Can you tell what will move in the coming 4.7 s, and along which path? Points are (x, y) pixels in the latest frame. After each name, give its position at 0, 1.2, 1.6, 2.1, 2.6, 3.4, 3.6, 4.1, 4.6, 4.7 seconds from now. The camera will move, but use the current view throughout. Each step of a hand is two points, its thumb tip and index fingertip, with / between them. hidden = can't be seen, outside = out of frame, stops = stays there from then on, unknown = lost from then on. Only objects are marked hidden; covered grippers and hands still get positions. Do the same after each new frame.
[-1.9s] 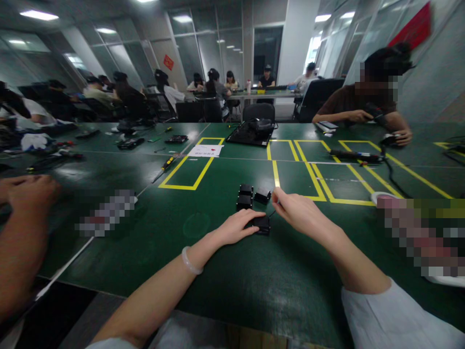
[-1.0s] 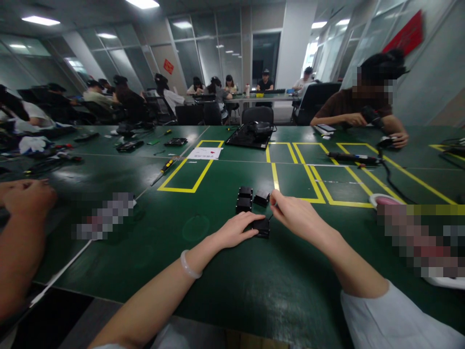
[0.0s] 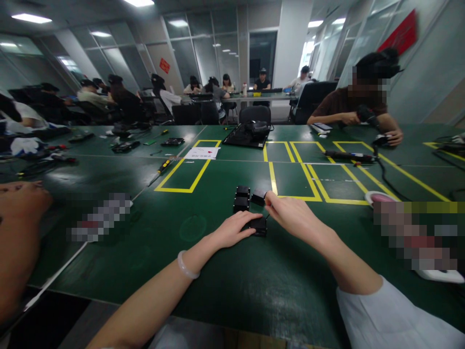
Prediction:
right hand: (269, 206)/(269, 205) (267, 206)/(270, 205) (268, 206)/(269, 205) (267, 206)/(270, 206) (267, 206)/(271, 206) (271, 206)/(270, 204) (268, 206)/(271, 205) (269, 204)/(271, 203) (263, 197)/(269, 197) (265, 198)/(268, 197)

